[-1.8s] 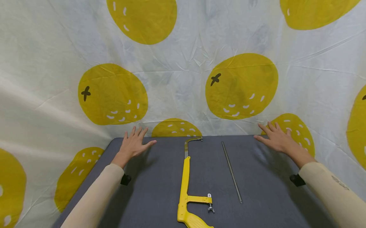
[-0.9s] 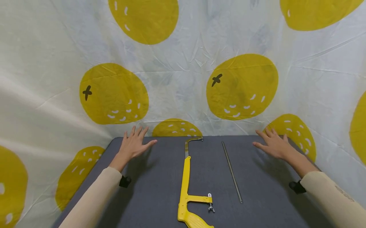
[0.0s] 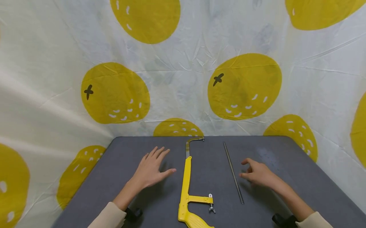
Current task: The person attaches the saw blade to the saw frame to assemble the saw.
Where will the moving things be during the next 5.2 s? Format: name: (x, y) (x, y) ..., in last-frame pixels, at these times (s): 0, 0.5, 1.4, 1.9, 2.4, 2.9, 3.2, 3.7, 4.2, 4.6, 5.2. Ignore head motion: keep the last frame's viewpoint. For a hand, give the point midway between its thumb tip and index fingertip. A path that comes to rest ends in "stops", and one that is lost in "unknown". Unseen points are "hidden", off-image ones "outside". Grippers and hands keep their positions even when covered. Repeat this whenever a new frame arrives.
thin metal saw blade: (233, 171) (233, 171) (231, 169) (231, 170) (229, 168) (222, 162) (216, 163) (211, 164) stops
left hand: (175, 160) (200, 192) (202, 203) stops
right hand: (245, 169) (240, 177) (236, 180) (235, 185) (232, 181) (227, 177) (222, 178) (217, 179) stops

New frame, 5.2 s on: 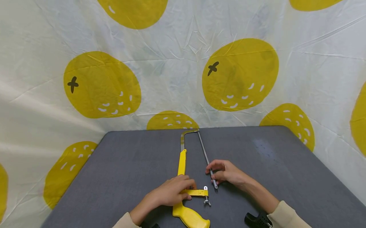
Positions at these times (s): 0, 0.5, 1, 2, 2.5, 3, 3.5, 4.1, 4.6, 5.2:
right hand: (212, 174) (211, 178) (208, 178) (207, 179) (209, 182) (214, 199) (216, 210) stops

